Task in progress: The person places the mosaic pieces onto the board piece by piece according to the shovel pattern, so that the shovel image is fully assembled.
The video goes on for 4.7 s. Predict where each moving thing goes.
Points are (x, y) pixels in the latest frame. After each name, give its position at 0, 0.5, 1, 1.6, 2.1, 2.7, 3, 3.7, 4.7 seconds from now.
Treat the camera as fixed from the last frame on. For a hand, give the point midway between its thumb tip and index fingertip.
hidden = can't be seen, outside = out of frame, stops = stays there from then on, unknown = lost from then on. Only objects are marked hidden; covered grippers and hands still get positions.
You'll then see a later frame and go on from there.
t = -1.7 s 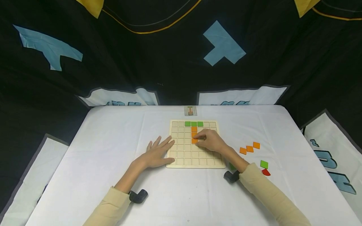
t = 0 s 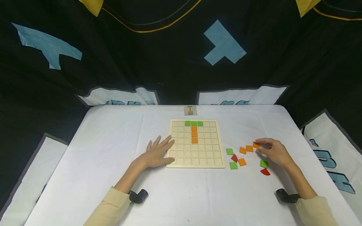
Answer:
orange square tile: (256, 145) (257, 145) (256, 144) (239, 136) (218, 135) (200, 143) (197, 146) stops
right hand: (251, 145) (252, 145) (251, 143) (235, 135) (214, 135) (195, 142) (193, 145) (191, 147) (221, 141)

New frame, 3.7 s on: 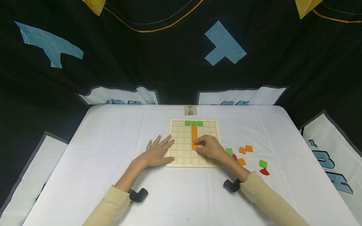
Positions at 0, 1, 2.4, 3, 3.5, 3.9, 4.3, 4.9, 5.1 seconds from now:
orange square tile: (242, 150) hidden (237, 146) (217, 143) (204, 147) stops
right hand: (191, 146) (221, 141) (232, 146) (211, 143) (199, 146) (197, 147) (197, 146) (199, 146) (205, 144)

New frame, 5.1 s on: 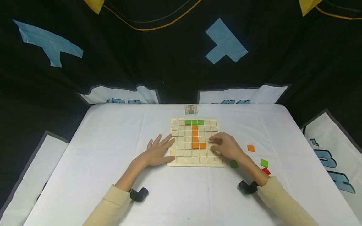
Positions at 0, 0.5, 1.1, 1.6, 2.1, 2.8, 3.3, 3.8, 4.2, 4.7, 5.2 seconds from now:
orange square tile: (251, 148) (251, 148) (251, 148) (250, 148) (232, 140) (199, 141) (189, 146) stops
right hand: (205, 143) (233, 143) (242, 148) (243, 147) (227, 140) (194, 141) (184, 145) (183, 145) (183, 145) (184, 144) (208, 141)

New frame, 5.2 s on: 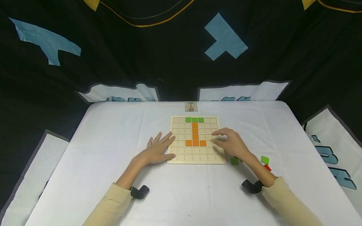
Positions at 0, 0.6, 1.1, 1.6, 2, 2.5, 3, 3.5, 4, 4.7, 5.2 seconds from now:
orange square tile: (243, 158) (243, 158) (243, 157) (246, 155) (236, 149) (217, 148) (201, 149) (197, 150) stops
right hand: (209, 138) (236, 154) (238, 157) (240, 154) (232, 149) (212, 148) (197, 148) (192, 150) (191, 150) (194, 149) (217, 145)

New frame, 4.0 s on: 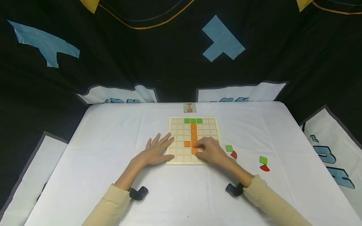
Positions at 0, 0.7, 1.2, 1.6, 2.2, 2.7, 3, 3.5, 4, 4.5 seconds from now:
green square tile: (229, 148) (229, 148) (229, 148) (230, 148) (228, 147) (209, 144) (199, 146) (190, 150) stops
right hand: (190, 151) (193, 150) (215, 146) (222, 148) (222, 146) (204, 143) (193, 146) (185, 150) stops

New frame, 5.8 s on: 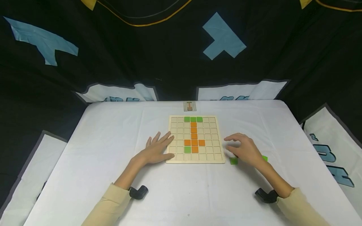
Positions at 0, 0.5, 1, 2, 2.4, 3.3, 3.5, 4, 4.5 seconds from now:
green square tile: (265, 158) (265, 158) (264, 158) (258, 154) (240, 148) (208, 148) (206, 149) (204, 149) (203, 149)
right hand: (221, 143) (248, 150) (256, 157) (253, 154) (236, 148) (204, 149) (201, 149) (199, 150) (198, 150)

